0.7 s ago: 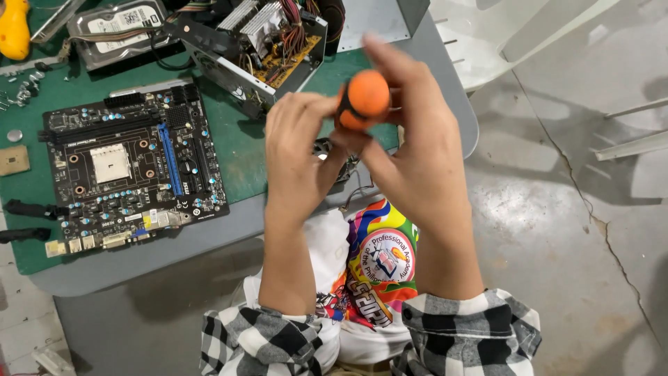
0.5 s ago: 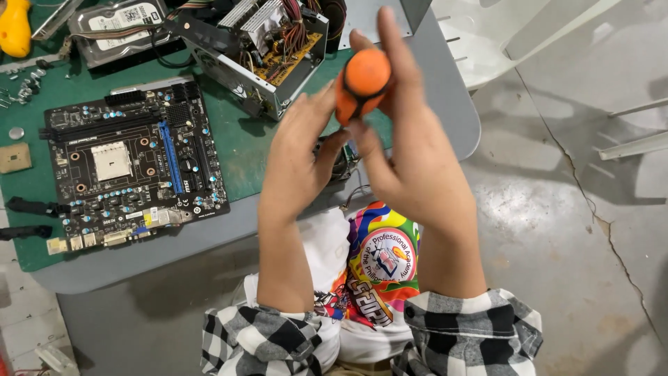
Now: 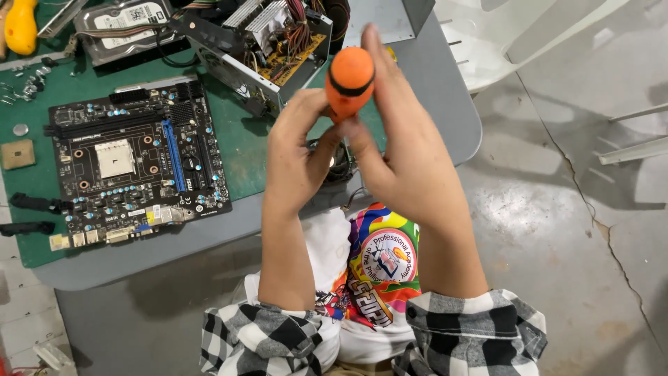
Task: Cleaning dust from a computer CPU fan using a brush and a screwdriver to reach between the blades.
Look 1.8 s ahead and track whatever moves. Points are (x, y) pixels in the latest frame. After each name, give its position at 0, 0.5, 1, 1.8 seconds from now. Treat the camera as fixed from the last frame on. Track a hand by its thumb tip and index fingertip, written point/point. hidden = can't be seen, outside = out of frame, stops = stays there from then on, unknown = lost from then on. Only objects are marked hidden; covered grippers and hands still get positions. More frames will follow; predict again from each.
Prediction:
orange and black screwdriver: (347, 91) (365, 74) (485, 77) (381, 156)
black CPU fan with heatsink: (338, 163) (338, 163) (338, 163) (322, 136)
left hand: (344, 124)/(345, 102) (350, 118)/(352, 83) (353, 189)/(334, 117) (333, 155)/(316, 96)
right hand: (341, 124)/(369, 35) (357, 102)/(386, 26) (477, 79)/(542, 40) (393, 166)/(421, 158)

